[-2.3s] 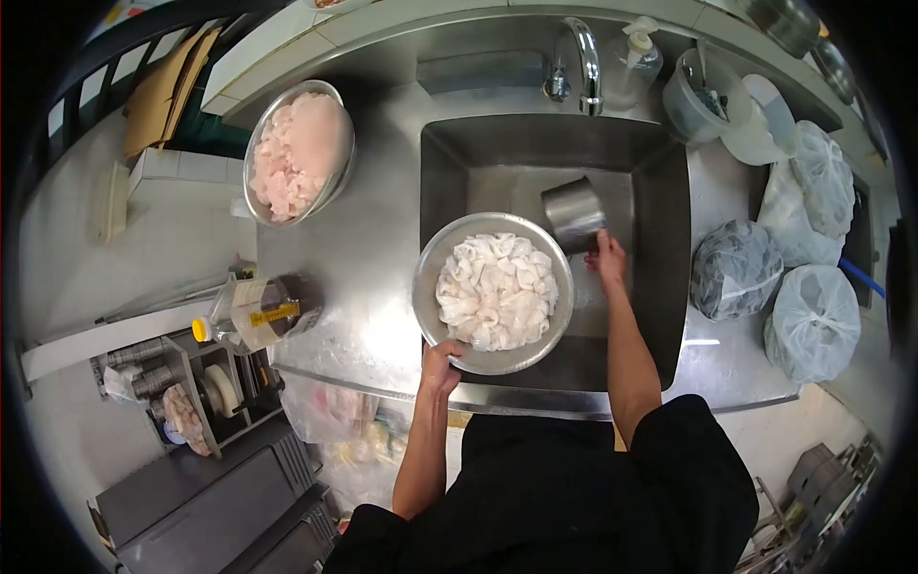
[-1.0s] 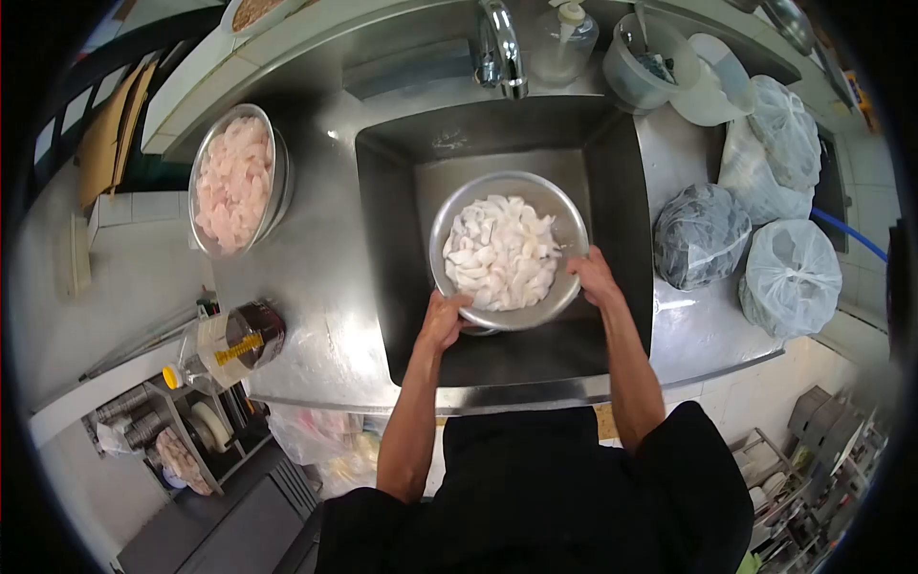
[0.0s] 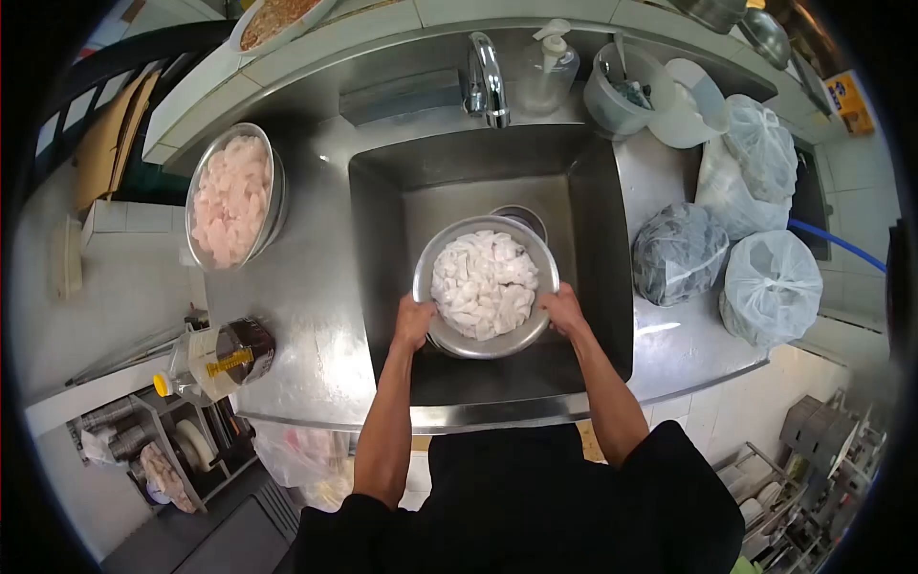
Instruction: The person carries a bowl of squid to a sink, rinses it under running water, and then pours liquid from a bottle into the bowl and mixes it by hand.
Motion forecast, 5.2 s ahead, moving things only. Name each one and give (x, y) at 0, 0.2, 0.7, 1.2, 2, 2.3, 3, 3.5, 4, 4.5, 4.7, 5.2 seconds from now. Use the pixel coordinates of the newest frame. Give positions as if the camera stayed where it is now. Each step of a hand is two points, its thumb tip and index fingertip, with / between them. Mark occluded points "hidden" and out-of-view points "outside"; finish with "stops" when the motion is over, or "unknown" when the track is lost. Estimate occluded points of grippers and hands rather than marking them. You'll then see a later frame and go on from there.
steel bowl of white squid: (485, 286) (468, 290) (482, 277) (493, 257) (513, 258) (503, 268) (512, 255) (517, 258) (521, 276) (506, 236) stops
left hand: (436, 311)/(438, 296) (430, 306)/(434, 293) (428, 297)/(411, 273) (465, 302)/(455, 297) (487, 281)/(486, 278) (482, 272)/(480, 266) (416, 313)/(405, 294) (405, 319)/(406, 313) (407, 324)/(411, 335) (339, 383)/(350, 385) (225, 408)/(220, 411) (175, 386)/(158, 380)
right hand: (541, 300)/(537, 294) (532, 299)/(527, 290) (539, 290)/(537, 282) (542, 291)/(539, 281) (558, 295)/(556, 285) (550, 302)/(546, 294) (571, 279)/(565, 266) (559, 282)/(552, 269) (567, 284)/(561, 270) (547, 242)/(550, 241) (551, 252)/(563, 241) (238, 387)/(224, 354)

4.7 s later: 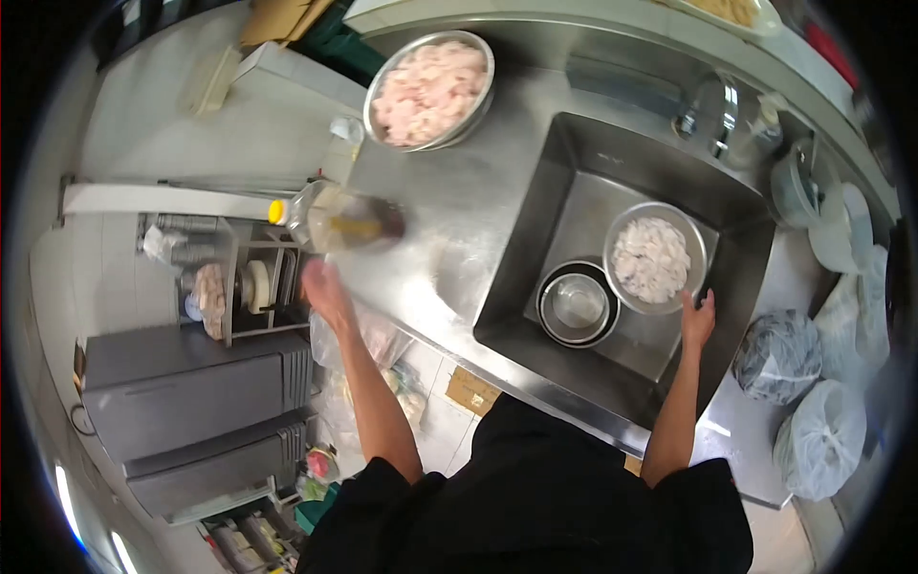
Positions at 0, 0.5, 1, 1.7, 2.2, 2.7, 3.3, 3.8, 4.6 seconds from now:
large plastic bottle of brown liquid: (341, 220) (342, 217) (480, 315) (667, 390) (677, 371) (666, 389) (675, 416) (645, 364) (385, 254)
yellow bottle cap: (277, 211) (280, 212) (379, 210) (565, 223) (537, 218) (539, 219) (583, 246) (602, 292) (402, 260)
left hand: (330, 263)/(322, 263) (292, 219)/(275, 207) (400, 233)/(392, 230) (579, 200)/(589, 206) (546, 192)/(555, 205) (542, 228)/(554, 214) (584, 266)/(602, 241) (596, 315)/(614, 273) (327, 255)/(329, 246)
right hand: (683, 292)/(697, 289) (355, 251)/(358, 216) (450, 327)/(472, 285) (667, 364)/(696, 345) (687, 346)/(716, 331) (676, 379)/(706, 358) (685, 408)/(714, 389) (649, 390)/(694, 365) (376, 223)/(380, 215)

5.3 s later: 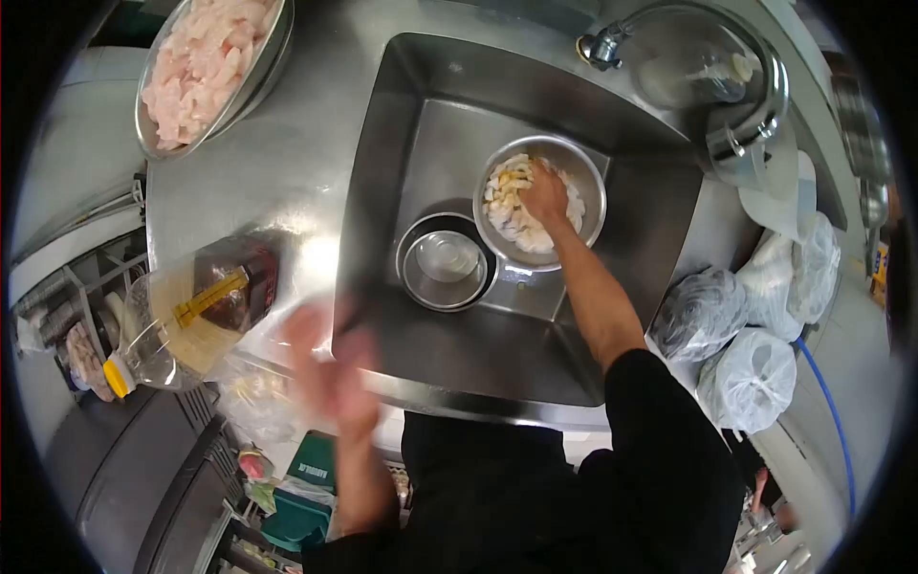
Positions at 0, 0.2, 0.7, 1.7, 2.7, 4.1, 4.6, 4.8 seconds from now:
left hand: (343, 341)/(326, 312) (523, 223)/(512, 199) (525, 220)/(540, 178) (543, 203)/(540, 168) (547, 190)/(528, 172) (543, 230)/(552, 184) (538, 200)/(535, 177) (555, 193)/(538, 178)
right hand: (527, 198)/(529, 171) (537, 228)/(538, 192) (543, 209)/(546, 168) (555, 187)/(558, 161) (571, 191)/(566, 177) (542, 215)/(561, 183) (549, 198)/(556, 177) (567, 204)/(563, 188)

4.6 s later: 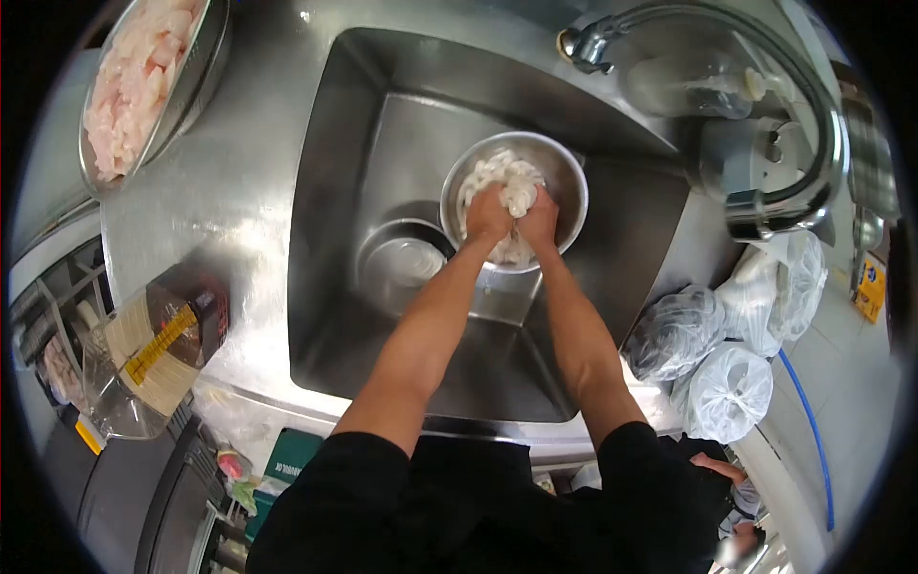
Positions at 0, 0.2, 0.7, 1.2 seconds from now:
left hand: (506, 206)/(503, 180) (524, 202)/(507, 182) (509, 213)/(500, 170) (511, 224)/(496, 179)
right hand: (518, 203)/(526, 181) (538, 212)/(534, 193) (516, 213)/(530, 180) (531, 215)/(536, 181)

